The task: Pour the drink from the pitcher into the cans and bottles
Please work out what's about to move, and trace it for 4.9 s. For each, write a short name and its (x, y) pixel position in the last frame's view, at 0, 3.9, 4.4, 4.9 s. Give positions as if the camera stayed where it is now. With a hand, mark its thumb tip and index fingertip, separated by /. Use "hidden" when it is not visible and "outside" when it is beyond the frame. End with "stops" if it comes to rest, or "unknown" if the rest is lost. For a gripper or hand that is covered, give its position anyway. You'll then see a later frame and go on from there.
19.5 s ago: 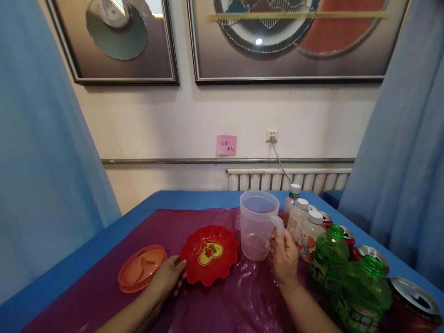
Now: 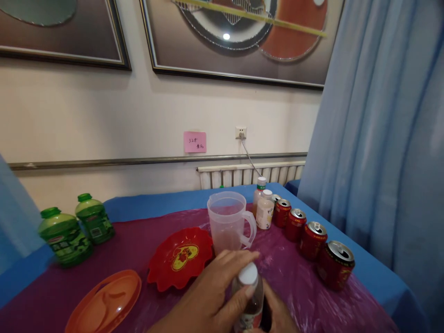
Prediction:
white-capped bottle with pink patterned label: (250, 298) (209, 292) (191, 315) (197, 316)
right hand: outside/(240, 280) (229, 298)/(234, 260) (215, 317)/(222, 278) (213, 318)/(221, 278)

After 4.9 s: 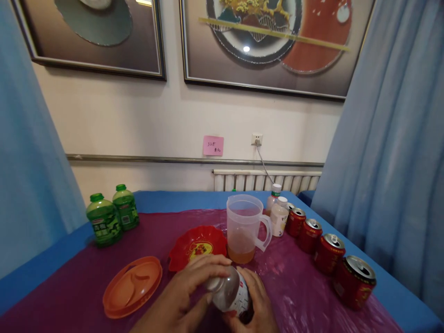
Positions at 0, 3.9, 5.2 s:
white-capped bottle with pink patterned label: (230, 290) (96, 236) (96, 236)
white-capped bottle with pale label: (279, 216) (263, 295) (272, 292)
left hand: (217, 294)/(230, 274) (242, 302)/(254, 274) (280, 280)/(280, 260)
right hand: (229, 308)/(238, 272) (256, 328)/(257, 281) (256, 328)/(254, 292)

